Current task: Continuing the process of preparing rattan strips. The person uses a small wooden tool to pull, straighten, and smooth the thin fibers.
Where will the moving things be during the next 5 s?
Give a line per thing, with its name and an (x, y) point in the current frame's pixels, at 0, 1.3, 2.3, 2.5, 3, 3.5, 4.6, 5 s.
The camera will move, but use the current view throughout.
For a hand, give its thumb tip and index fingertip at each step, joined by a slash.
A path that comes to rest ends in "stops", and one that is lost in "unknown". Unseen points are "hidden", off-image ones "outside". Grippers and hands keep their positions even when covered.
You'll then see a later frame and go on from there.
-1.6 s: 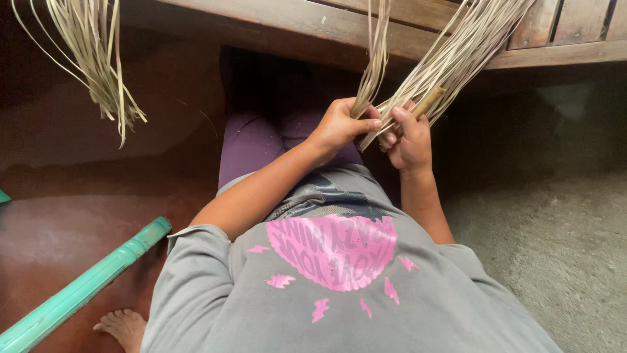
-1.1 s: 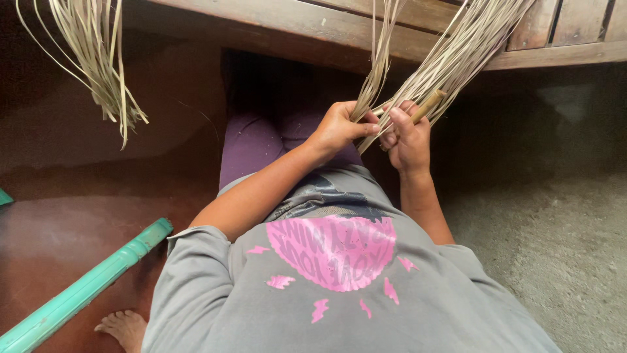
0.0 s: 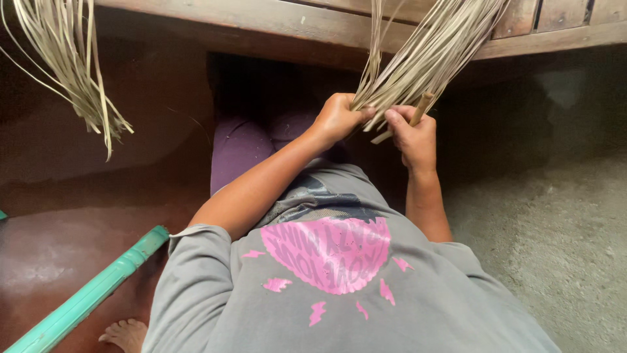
small wooden stick tool: (420, 109) (428, 109) (429, 104) (427, 104) (434, 102) (415, 109) (429, 106) (429, 107)
left hand: (377, 113)/(373, 112) (381, 125)/(376, 115) (374, 122)/(371, 116) (373, 125)/(371, 118) (382, 128)/(377, 126) (365, 107)/(365, 109) (377, 126)/(372, 119) (377, 130)/(373, 121)
right hand: (389, 111)/(388, 111) (389, 112)/(395, 111) (388, 107)/(391, 105) (386, 106)/(391, 106) (398, 100)/(397, 105) (384, 110)/(384, 108) (392, 102)/(393, 107) (392, 104)/(394, 109)

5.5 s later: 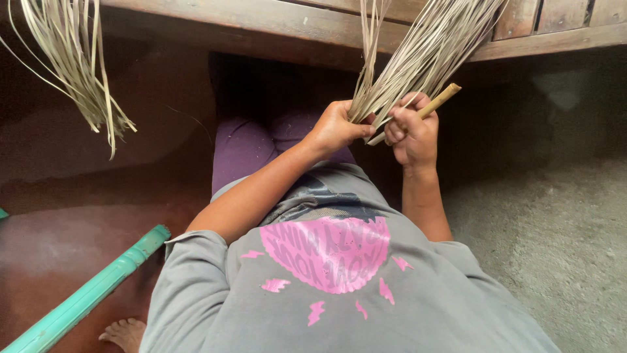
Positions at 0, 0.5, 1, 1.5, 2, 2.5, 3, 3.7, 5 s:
small wooden stick tool: (436, 102) (433, 100) (439, 100) (406, 100) (390, 99) (423, 98) (401, 105) (429, 95) (431, 91)
bundle of pale rattan strips: (408, 62) (406, 60) (411, 60) (401, 58) (401, 58) (384, 47) (380, 43) (384, 44) (399, 50)
left hand: (378, 133)/(373, 126) (377, 131)/(372, 123) (381, 134)/(377, 125) (374, 114)/(370, 106) (378, 128)/(375, 116) (365, 98)/(355, 93) (355, 94)/(350, 86) (362, 106)/(356, 97) (372, 118)/(368, 110)
right hand: (395, 108)/(403, 102) (394, 103)/(400, 107) (396, 99)/(395, 103) (380, 99)/(373, 103) (381, 99)/(375, 103) (384, 96)/(383, 101) (369, 100)/(367, 89) (392, 88)/(395, 94) (392, 94)/(400, 100)

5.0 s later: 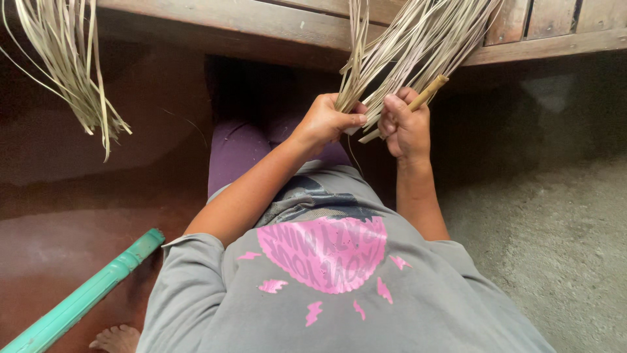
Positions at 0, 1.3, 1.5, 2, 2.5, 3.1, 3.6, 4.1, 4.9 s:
small wooden stick tool: (425, 94) (440, 97) (428, 97) (408, 97) (425, 96) (429, 91) (429, 92) (432, 92) (416, 100)
bundle of pale rattan strips: (394, 55) (380, 55) (381, 55) (377, 50) (393, 57) (394, 55) (395, 56) (390, 55) (370, 53)
left hand: (368, 121)/(364, 113) (365, 104)/(357, 109) (364, 106)/(355, 110) (369, 112)/(360, 112) (374, 125)/(368, 118) (371, 124)/(365, 119) (374, 126)/(367, 121) (372, 108)/(364, 119) (355, 90)/(353, 108)
right hand: (388, 97)/(396, 103) (404, 90)/(398, 90) (394, 93)/(391, 92) (375, 97)/(376, 98) (382, 104)/(392, 99) (390, 96)/(394, 97) (389, 94)/(394, 100) (397, 87)/(393, 97) (391, 96)/(390, 98)

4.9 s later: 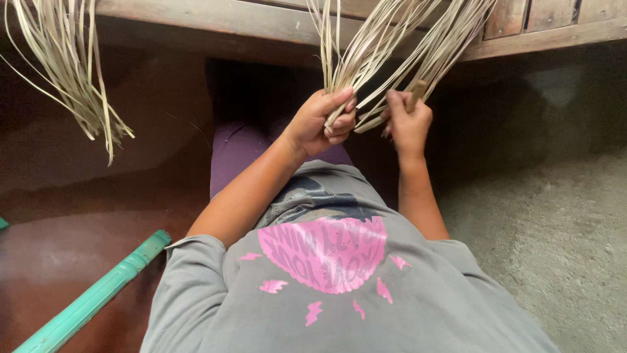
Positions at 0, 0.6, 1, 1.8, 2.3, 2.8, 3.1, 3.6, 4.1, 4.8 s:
small wooden stick tool: (414, 97) (435, 95) (432, 97) (413, 79) (471, 85) (420, 107) (428, 106) (432, 107) (435, 97) (425, 99)
bundle of pale rattan strips: (364, 51) (380, 54) (361, 43) (360, 43) (357, 49) (356, 43) (360, 45) (399, 56) stops
left hand: (351, 89)/(350, 107) (372, 111)/(367, 111) (352, 82)/(354, 94) (355, 96)/(351, 94) (355, 103)/(352, 101) (349, 103)/(346, 95) (355, 102)/(352, 99) (384, 125)/(382, 115) (380, 127)/(378, 119) (374, 126)/(372, 122)
right hand: (390, 94)/(388, 96) (399, 96)/(388, 99) (397, 90)/(412, 83) (381, 82)/(373, 84) (433, 75)/(432, 78) (397, 112)/(394, 116) (411, 102)/(407, 111) (393, 109)/(401, 122) (410, 98)/(400, 100) (385, 97)/(389, 106)

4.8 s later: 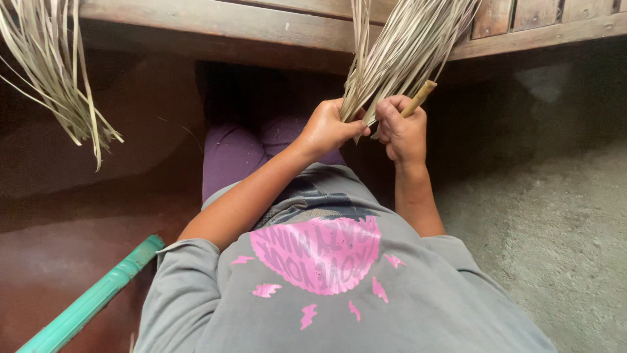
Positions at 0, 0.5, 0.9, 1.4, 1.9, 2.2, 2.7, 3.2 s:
small wooden stick tool: (416, 100) (409, 101) (415, 102) (424, 103) (410, 101) (404, 96) (471, 36) (407, 85)
bundle of pale rattan strips: (394, 55) (389, 55) (390, 57) (391, 57) (397, 56) (403, 51) (389, 53) (350, 38)
left hand: (367, 127)/(365, 124) (364, 126)/(359, 122) (361, 127)/(359, 123) (363, 131)/(360, 127) (368, 123)/(362, 124) (372, 118)/(361, 128) (359, 117)/(348, 132) (316, 81)/(318, 94)
right hand: (377, 98)/(381, 107) (375, 116)/(382, 109) (382, 106)/(381, 102) (382, 105)/(387, 106) (369, 106)/(373, 109) (374, 96)/(374, 107) (455, 32)/(431, 34) (402, 82)/(382, 93)

